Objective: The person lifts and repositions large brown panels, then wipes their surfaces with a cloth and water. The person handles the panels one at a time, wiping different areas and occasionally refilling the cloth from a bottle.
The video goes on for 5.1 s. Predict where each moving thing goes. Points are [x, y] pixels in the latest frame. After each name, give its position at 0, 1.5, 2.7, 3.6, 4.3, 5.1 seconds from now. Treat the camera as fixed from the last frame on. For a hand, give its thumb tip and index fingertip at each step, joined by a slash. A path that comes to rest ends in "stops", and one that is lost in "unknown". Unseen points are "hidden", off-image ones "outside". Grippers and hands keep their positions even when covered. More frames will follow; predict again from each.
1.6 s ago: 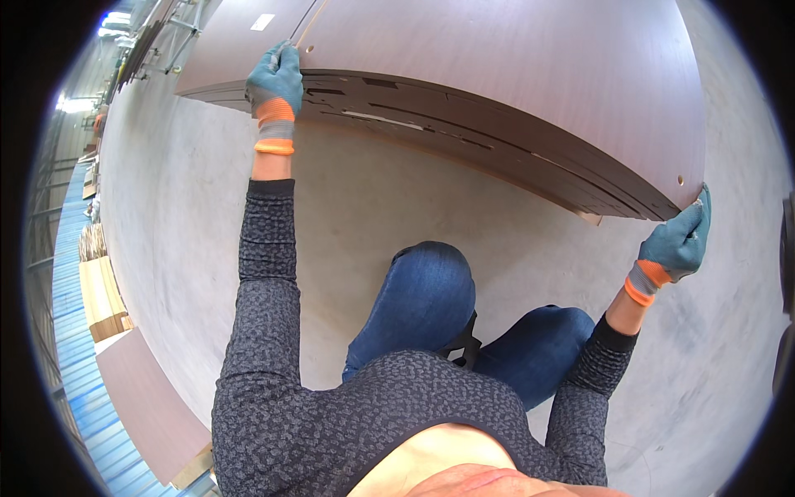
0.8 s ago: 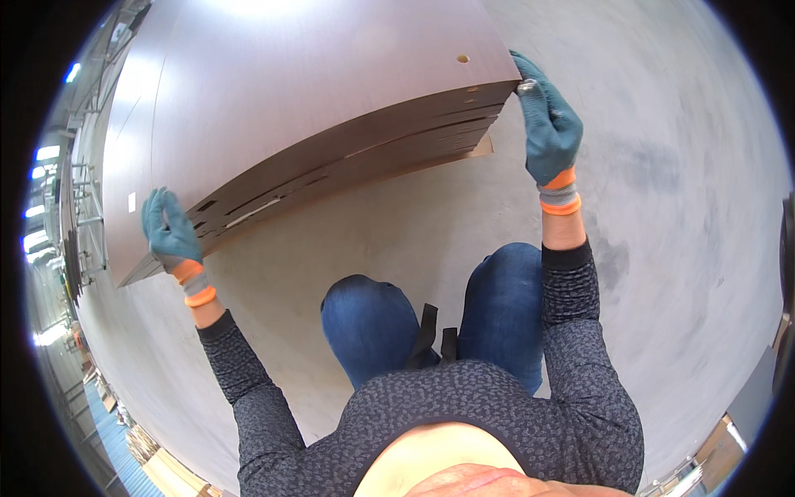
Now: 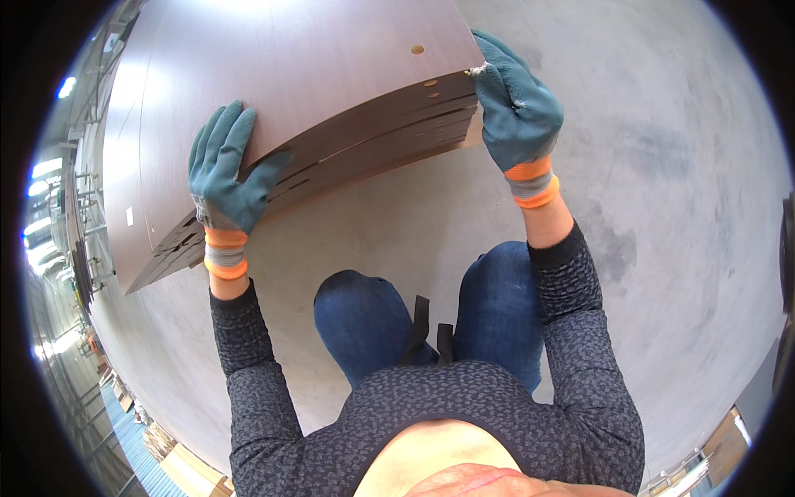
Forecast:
large brown wooden panel: [286, 43] [258, 48] outside outside [272, 43] [230, 87]
left hand: [276, 149]/[253, 109] [160, 231]/[150, 242] [365, 97]/[333, 45] [359, 102]/[328, 50] [356, 103]/[322, 59] [223, 185]/[186, 175]
right hand: [477, 71]/[477, 45] [479, 74]/[476, 45] [512, 60]/[499, 46] [456, 67]/[465, 44] [461, 73]/[453, 47] [483, 63]/[483, 26]

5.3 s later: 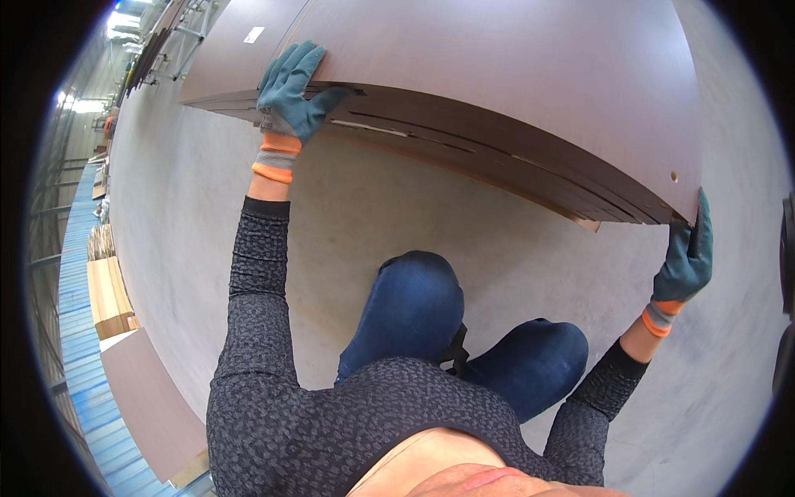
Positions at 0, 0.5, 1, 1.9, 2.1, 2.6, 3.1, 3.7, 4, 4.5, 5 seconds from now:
large brown wooden panel: [509, 37] [475, 40] [571, 23] hidden hidden outside outside outside outside outside outside
left hand: [344, 83]/[323, 49] [305, 86]/[296, 58] [281, 100]/[292, 71] [656, 72]/[632, 20] [662, 84]/[640, 31] [662, 90]/[642, 35] [653, 93]/[634, 33] [654, 42]/outside [654, 40]/outside [654, 47]/outside [652, 54]/outside
right hand: [680, 219]/[700, 194] [689, 227]/[705, 202] [653, 226]/[686, 204] [708, 143]/[706, 129] [668, 31]/[671, 45] [640, 10]/[647, 27] [647, 8]/[641, 22] outside outside outside unknown

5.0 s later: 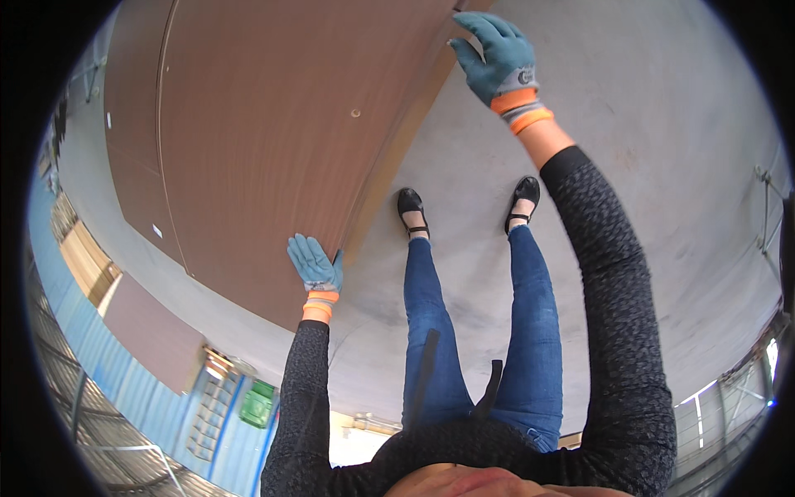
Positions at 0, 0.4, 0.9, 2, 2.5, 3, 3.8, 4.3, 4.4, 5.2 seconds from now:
large brown wooden panel: [280, 56] [287, 20] [290, 5] hidden hidden hidden hidden hidden hidden hidden
left hand: [339, 251]/[309, 235] [335, 253]/[305, 235] [333, 256]/[306, 237] [457, 4]/outside [464, 25]/outside [456, 29]/outside outside outside outside unknown
right hand: [456, 40]/[460, 10] [441, 30]/[445, 12] [458, 2]/[454, 1] [501, 140]/[491, 136] outside outside unknown

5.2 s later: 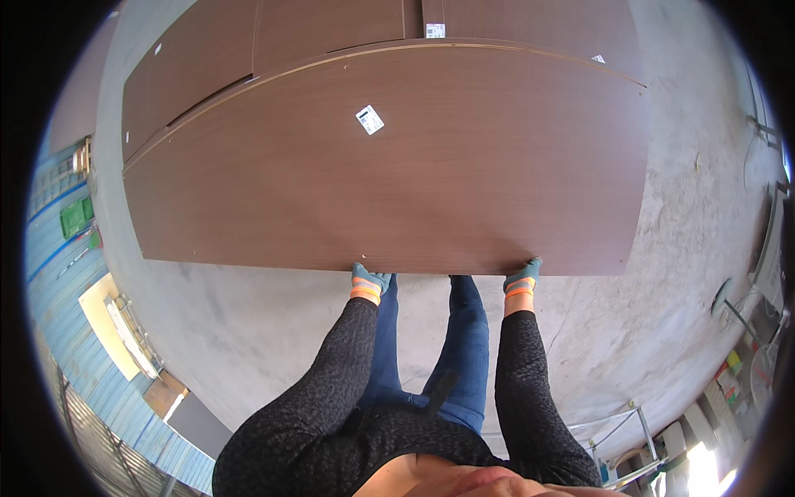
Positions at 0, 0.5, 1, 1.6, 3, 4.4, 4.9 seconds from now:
large brown wooden panel: [397, 155] [405, 159] [399, 160] [415, 169] [433, 171] [392, 157] [378, 170]
left hand: [355, 259]/[370, 253] [322, 194]/[295, 203] [559, 224]/[561, 199] [465, 137]/[447, 117] [481, 142]/[462, 122] [454, 318]/[464, 295] [393, 202]/[374, 180]
right hand: [540, 253]/[526, 246] [541, 260]/[527, 259] [530, 258]/[517, 267] [501, 229]/[525, 208] [630, 254]/[640, 260] [518, 138]/[545, 128] [515, 133]/[541, 122]

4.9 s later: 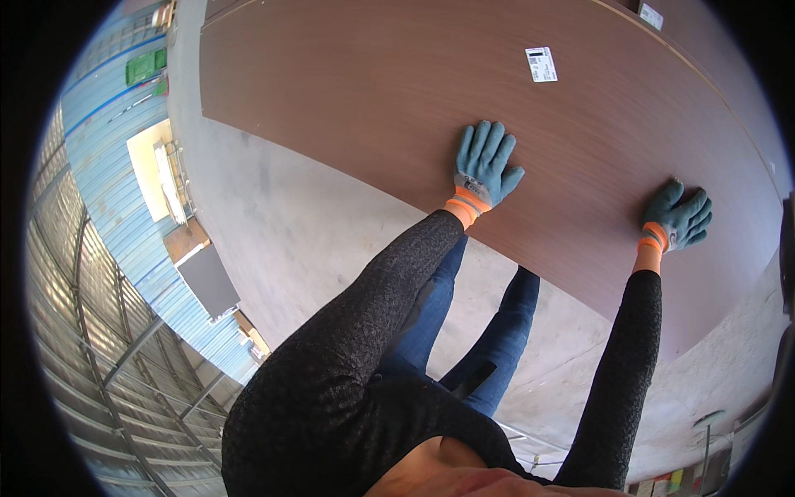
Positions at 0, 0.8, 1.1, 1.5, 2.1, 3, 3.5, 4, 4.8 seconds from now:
left hand: [520, 170]/[513, 136] [459, 203]/[448, 182] [389, 299]/[390, 299] [421, 341]/[428, 335] [412, 354]/[415, 360] [402, 342]/[407, 342] [412, 348]/[419, 344] [404, 348]/[412, 347] [393, 323]/[394, 316]
right hand: [676, 180]/[701, 188] [628, 247]/[632, 244] [561, 332]/[568, 320] [564, 377]/[567, 377] [512, 404]/[520, 397] [518, 396]/[525, 388] [519, 398]/[524, 394] [507, 388]/[513, 384] [532, 374]/[538, 369]

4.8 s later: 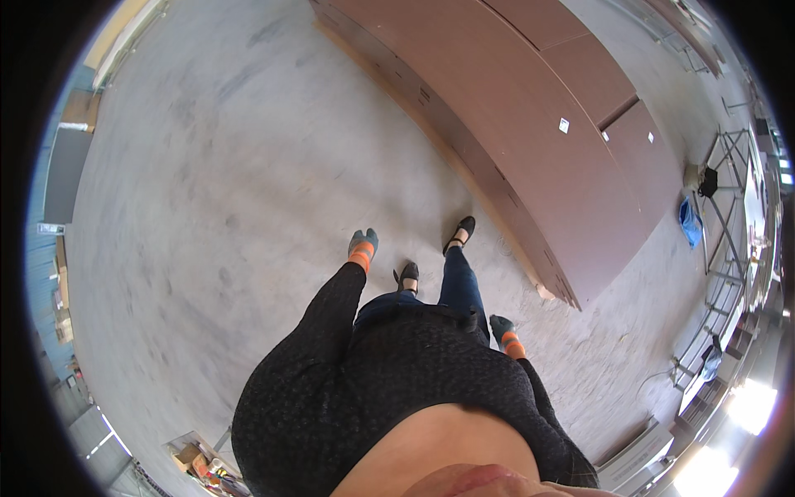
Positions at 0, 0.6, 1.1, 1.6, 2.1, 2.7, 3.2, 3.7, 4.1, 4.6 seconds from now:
left hand: [375, 227]/[364, 230] [414, 97]/[400, 105] [400, 56]/[394, 66] [400, 59]/[399, 68] [410, 63]/[406, 71] [411, 69]/[410, 76] [389, 50]/[386, 55] [397, 46]/[393, 51] [392, 55]/[388, 61] [402, 109]/[396, 115]
right hand: [490, 314]/[489, 316] [516, 205]/[515, 210] [474, 185]/[474, 192] [472, 178]/[471, 186] [472, 170]/[471, 180] [473, 174]/[473, 183] [484, 95]/[488, 91] [364, 59]/[350, 61] [434, 60]/[432, 60] [493, 200]/[490, 212]

